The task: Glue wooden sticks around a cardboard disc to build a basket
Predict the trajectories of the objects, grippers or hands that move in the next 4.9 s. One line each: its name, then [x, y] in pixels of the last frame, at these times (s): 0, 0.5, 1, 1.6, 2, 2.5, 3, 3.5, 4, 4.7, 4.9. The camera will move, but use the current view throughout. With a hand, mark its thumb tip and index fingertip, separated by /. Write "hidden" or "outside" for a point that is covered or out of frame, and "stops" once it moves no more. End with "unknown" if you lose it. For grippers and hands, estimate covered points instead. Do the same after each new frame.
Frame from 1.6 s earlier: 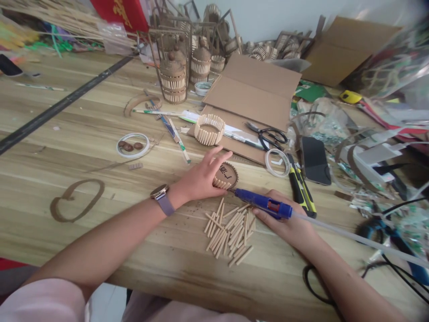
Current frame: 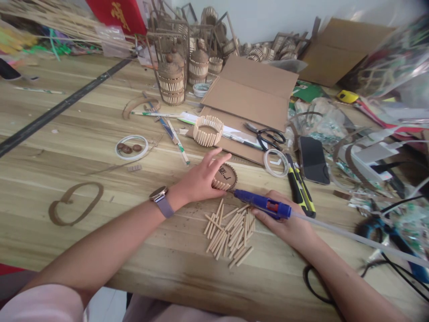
blue hot glue gun: [265, 204] [265, 205] [265, 205] [271, 174] [266, 173] stops
short wooden stick: hidden hidden hidden hidden hidden [243, 202] [236, 185] [233, 191] [232, 188] stops
right hand: [252, 207]/[261, 212] [252, 207]/[261, 212] [252, 207]/[259, 210] [274, 184]/[268, 187] [258, 205]/[249, 204] [249, 203]/[240, 202] [242, 184]/[238, 188] [239, 190]/[233, 184] [234, 189]/[228, 179] [234, 188]/[228, 182] [234, 187]/[228, 177]

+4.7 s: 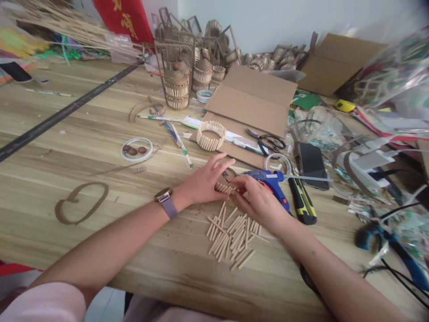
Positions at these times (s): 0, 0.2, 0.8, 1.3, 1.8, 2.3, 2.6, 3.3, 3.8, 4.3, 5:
blue hot glue gun: [268, 178] [268, 178] [268, 178] [289, 181] [272, 193] [269, 197] [267, 198] stops
left hand: [233, 199]/[237, 161] [231, 199]/[237, 161] [228, 198]/[235, 157] [224, 193]/[233, 155] stops
right hand: [236, 191]/[230, 186] [236, 190]/[231, 180] [266, 191]/[275, 195] [273, 193]/[274, 191] [263, 202]/[265, 209] [259, 205]/[255, 203] [258, 207]/[255, 209] [257, 208]/[252, 204] stops

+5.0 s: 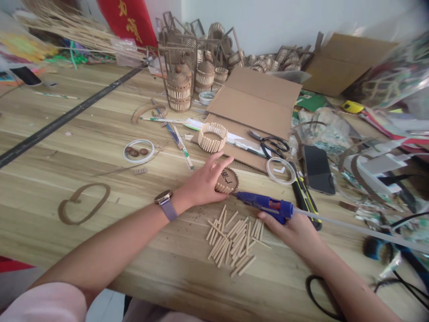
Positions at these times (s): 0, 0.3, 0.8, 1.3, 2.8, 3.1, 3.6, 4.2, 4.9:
blue hot glue gun: [268, 204] [268, 204] [282, 187] [264, 187] [267, 183] stops
short wooden stick: [217, 228] [217, 228] [217, 228] [217, 228] [232, 193] [232, 192] [232, 191] hidden hidden
right hand: [259, 210]/[254, 207] [259, 211]/[255, 209] [276, 191]/[269, 204] [273, 190]/[277, 191] [234, 193]/[235, 196] [237, 191]/[235, 192] [236, 189]/[234, 191] [280, 184]/[275, 181] [288, 213]/[283, 214]

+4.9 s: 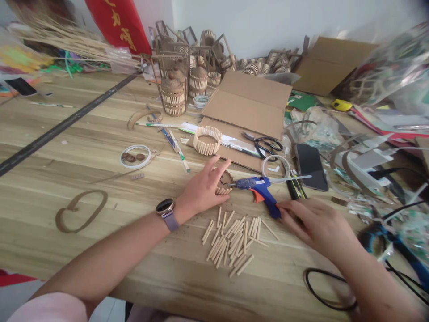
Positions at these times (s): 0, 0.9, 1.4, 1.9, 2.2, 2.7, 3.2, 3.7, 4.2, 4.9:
blue hot glue gun: [257, 186] [257, 187] [262, 183] [286, 193] [275, 201] [266, 207] [263, 207] stops
right hand: [282, 211]/[279, 212] [260, 200]/[265, 197] [265, 198]/[266, 197] [270, 202]/[269, 204] [261, 209]/[257, 204] [255, 213]/[254, 210] [252, 213]/[255, 215] stops

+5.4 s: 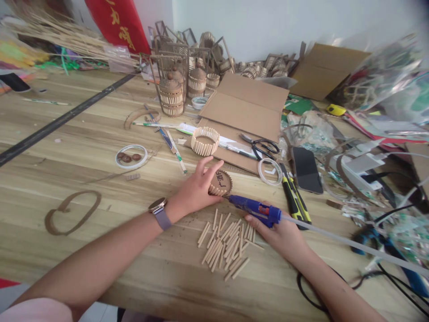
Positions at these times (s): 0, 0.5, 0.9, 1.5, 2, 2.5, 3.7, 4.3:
blue hot glue gun: [257, 209] [257, 209] [263, 192] [252, 185] stops
right hand: [247, 214]/[251, 218] [247, 214]/[251, 219] [257, 196]/[254, 207] [248, 219]/[238, 219] [230, 218]/[231, 224] [229, 214]/[229, 216] [239, 209]/[232, 211] [248, 203]/[245, 209]

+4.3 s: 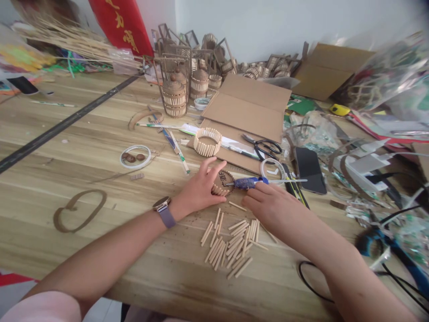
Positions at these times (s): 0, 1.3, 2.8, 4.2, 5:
blue hot glue gun: [253, 182] [253, 182] [253, 182] [274, 181] [269, 201]
short wooden stick: [237, 206] [228, 191] [225, 192] hidden hidden
right hand: [251, 203]/[248, 209] [237, 191]/[224, 187] [234, 196]/[220, 189] [272, 198]/[276, 196] [259, 210]/[257, 211]

